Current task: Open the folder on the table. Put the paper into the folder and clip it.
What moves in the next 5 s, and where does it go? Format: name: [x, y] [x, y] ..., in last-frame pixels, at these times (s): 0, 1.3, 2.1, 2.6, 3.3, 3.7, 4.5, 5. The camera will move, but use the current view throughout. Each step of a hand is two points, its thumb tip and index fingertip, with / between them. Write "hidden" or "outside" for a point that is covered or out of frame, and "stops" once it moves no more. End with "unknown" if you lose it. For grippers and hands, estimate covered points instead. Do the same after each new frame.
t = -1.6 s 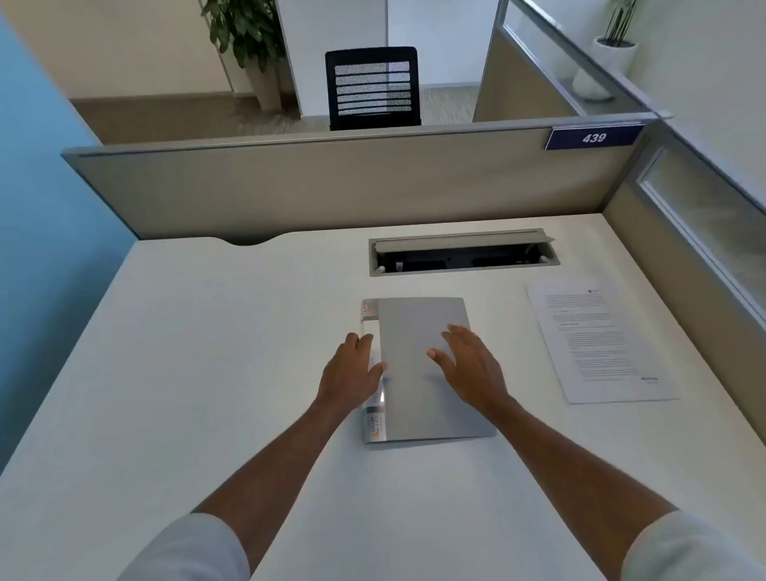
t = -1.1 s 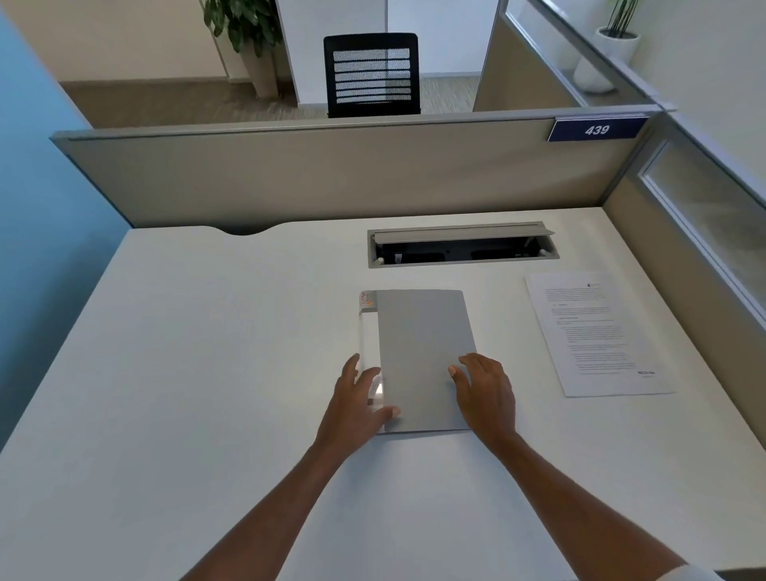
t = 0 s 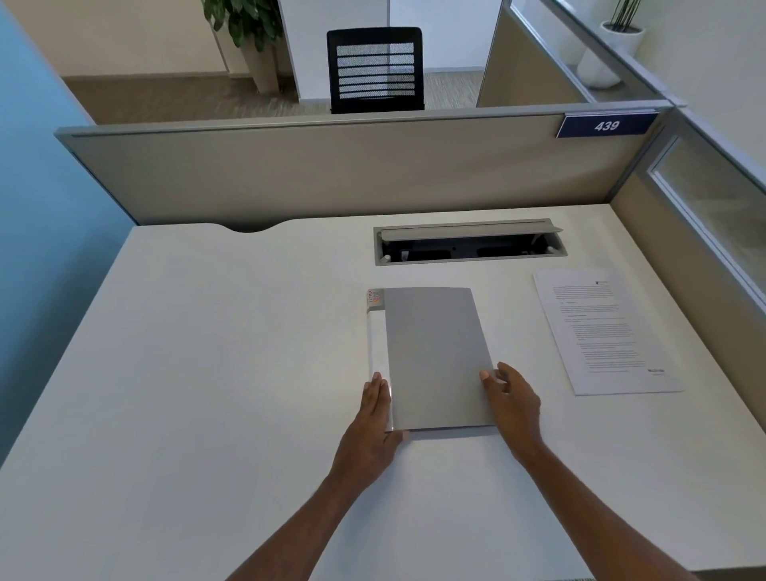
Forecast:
grey plastic folder: [431, 357] [383, 352] [362, 360] stops
left hand: [401, 428]/[380, 379] [303, 322]/[312, 331] [248, 378]/[229, 352] [342, 378]/[332, 349] [361, 374]/[355, 348] [361, 374]/[355, 347] [359, 375]/[355, 350] [357, 377]/[356, 356]
right hand: [486, 374]/[498, 367] [342, 358]/[340, 350] [384, 384]/[389, 366] [375, 371]/[387, 360] [374, 369]/[387, 356] [374, 368]/[386, 353] [376, 312]/[369, 318] [388, 309]/[389, 309]

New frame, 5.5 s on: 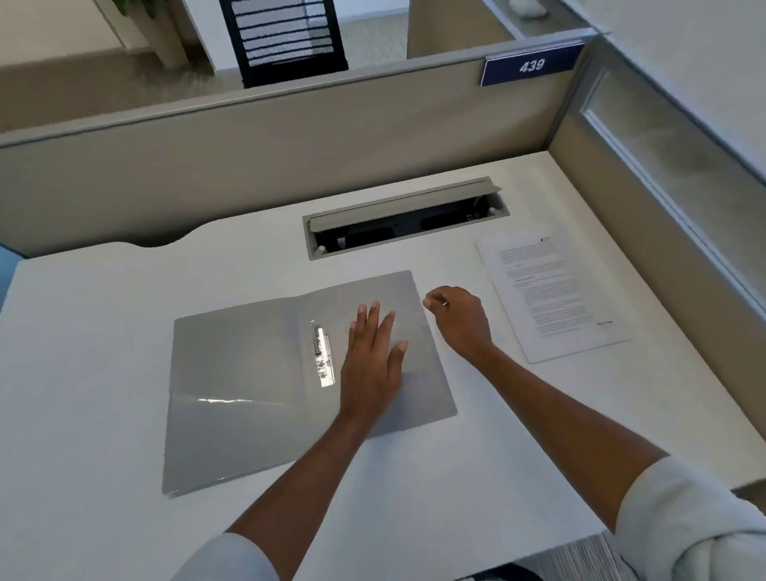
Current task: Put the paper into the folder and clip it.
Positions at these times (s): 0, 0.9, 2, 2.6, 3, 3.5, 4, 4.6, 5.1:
printed white paper: [548, 292] [548, 292] [551, 287] [551, 285] [551, 282] [556, 283] [560, 280] [559, 283] [566, 278]
left hand: [399, 341]/[388, 313] [550, 320]/[532, 288] [567, 333]/[539, 290] [567, 332]/[539, 291] [566, 333]/[538, 291] [567, 332]/[538, 291] [567, 333]/[538, 290] [567, 332]/[538, 291] [560, 318]/[529, 280]
right hand: [431, 298]/[429, 303] [590, 293]/[591, 289] [591, 285]/[611, 278] [589, 274]/[605, 272] [580, 265]/[587, 282] [576, 260]/[589, 261] [570, 255]/[582, 244] [574, 275]/[581, 266] [586, 279]/[590, 266]

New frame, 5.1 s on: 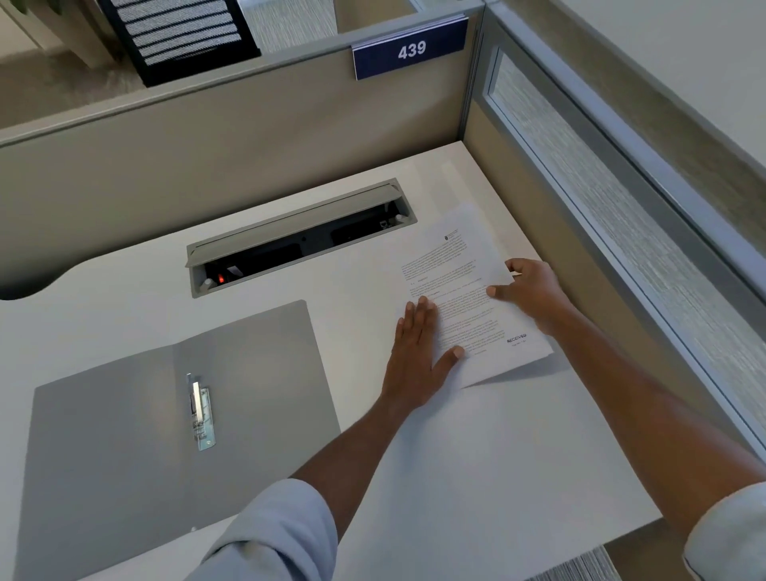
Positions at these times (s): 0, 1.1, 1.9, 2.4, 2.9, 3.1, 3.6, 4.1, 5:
printed white paper: [467, 297] [327, 365] [271, 386] [265, 392] [256, 403] [263, 400] [255, 399] [259, 400] [261, 401]
left hand: [458, 347]/[427, 304] [275, 386]/[275, 370] [147, 435]/[144, 417] [163, 431]/[157, 414] [153, 427]/[149, 409] [145, 408]/[147, 388] [167, 342]/[177, 327] [181, 341]/[190, 336] [175, 346]/[182, 344]
right hand: [488, 296]/[492, 281] [358, 358]/[362, 334] [301, 390]/[305, 366] [292, 395]/[296, 373] [274, 395]/[309, 368] [294, 420]/[321, 385] [306, 481]/[317, 406] [317, 478]/[318, 406] [325, 470]/[330, 403]

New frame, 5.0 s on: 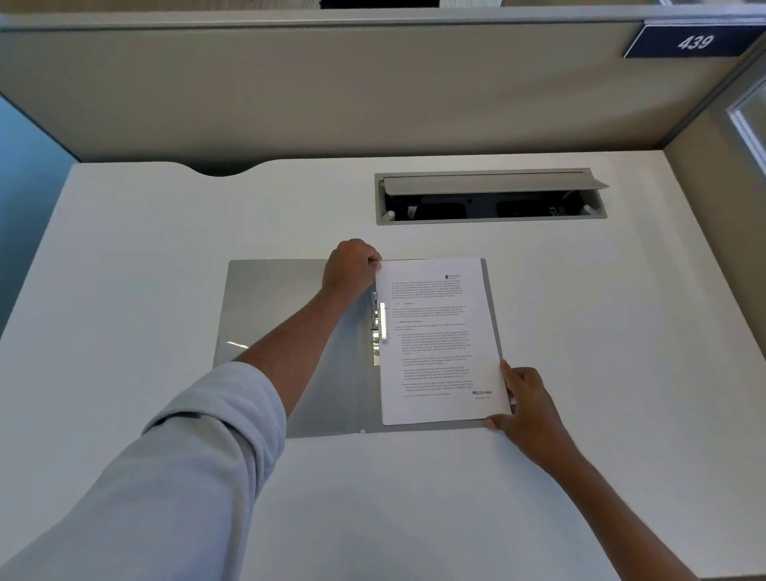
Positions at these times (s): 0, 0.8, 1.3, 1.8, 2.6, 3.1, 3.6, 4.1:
right hand: [488, 420]/[501, 362] [487, 428]/[499, 381] [492, 429]/[501, 395] [494, 430]/[499, 400] [502, 428]/[501, 405] [499, 431]/[500, 404] [498, 433]/[500, 406] [492, 432]/[501, 405]

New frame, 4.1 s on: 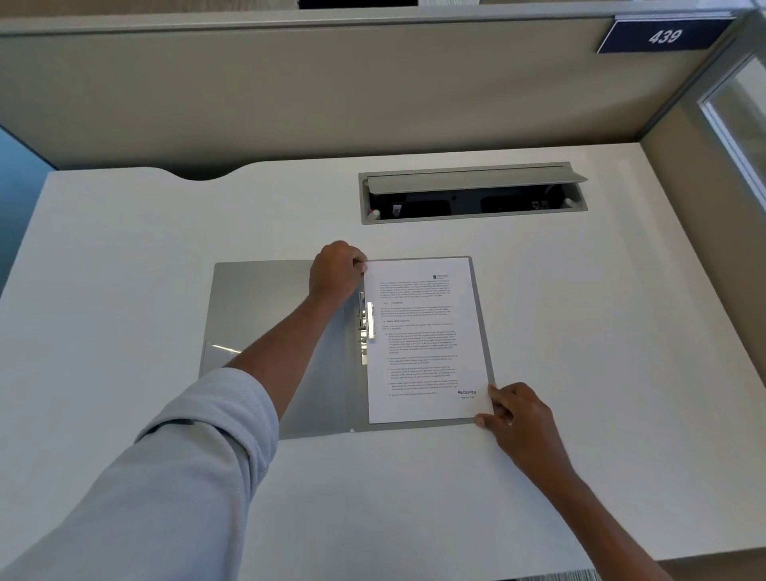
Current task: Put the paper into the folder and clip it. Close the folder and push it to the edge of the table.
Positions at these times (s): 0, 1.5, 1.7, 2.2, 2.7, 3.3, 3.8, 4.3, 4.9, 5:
grey plastic folder: [349, 345] [349, 345] [349, 345] [349, 345] [349, 345] [350, 345] [348, 346] [365, 354] [431, 343] [433, 341]
left hand: [358, 262]/[361, 262] [360, 339]/[361, 335] [362, 349]/[363, 342] [364, 368]/[359, 366] [360, 372]/[357, 365] [234, 375]/[216, 363] [191, 373]/[203, 368] [231, 329]/[261, 317] [393, 365]/[395, 352] [395, 371]/[396, 357]
right hand: [482, 425]/[490, 398] [456, 398]/[462, 373] [457, 399]/[462, 374] [456, 402]/[462, 376] [455, 403]/[462, 376] [453, 404]/[461, 380] [453, 405]/[462, 380] [449, 396]/[455, 376] [492, 330]/[464, 334] [492, 340]/[477, 336]

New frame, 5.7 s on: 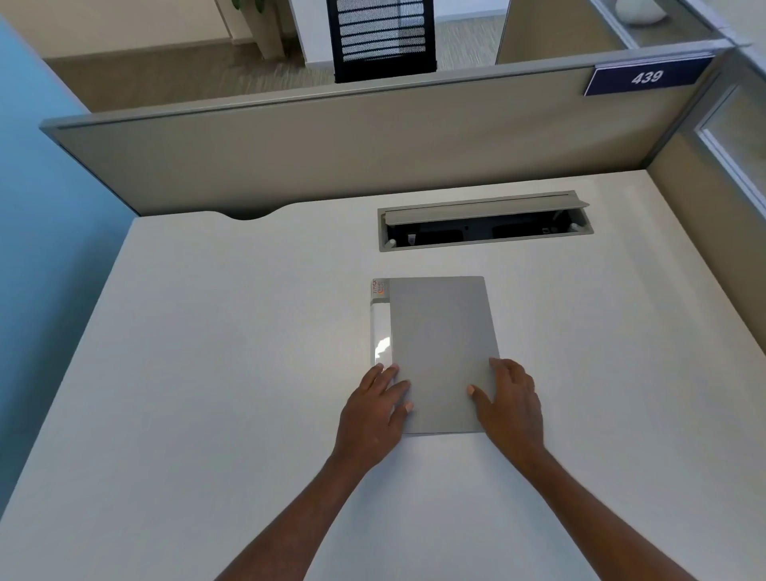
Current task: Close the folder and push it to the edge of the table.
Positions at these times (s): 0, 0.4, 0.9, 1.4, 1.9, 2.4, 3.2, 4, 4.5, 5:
grey plastic folder: [436, 353] [437, 353] [437, 353] [423, 341] [341, 303] [263, 258] [242, 250] stops
left hand: [406, 401]/[406, 383] [399, 393]/[404, 382] [389, 355]/[379, 354] [377, 353]/[370, 345] [288, 324]/[281, 318] [207, 275]/[209, 277] [197, 253]/[194, 261] [200, 250]/[188, 253] [239, 284]/[231, 270] [242, 287]/[231, 267]
right hand: [474, 392]/[494, 366] [444, 397]/[463, 355] [445, 396]/[462, 355] [449, 372]/[466, 343] [401, 319]/[399, 319] [320, 274]/[322, 274] [283, 261]/[288, 259] [247, 292]/[259, 261] [251, 295]/[260, 268] [271, 297]/[275, 267]

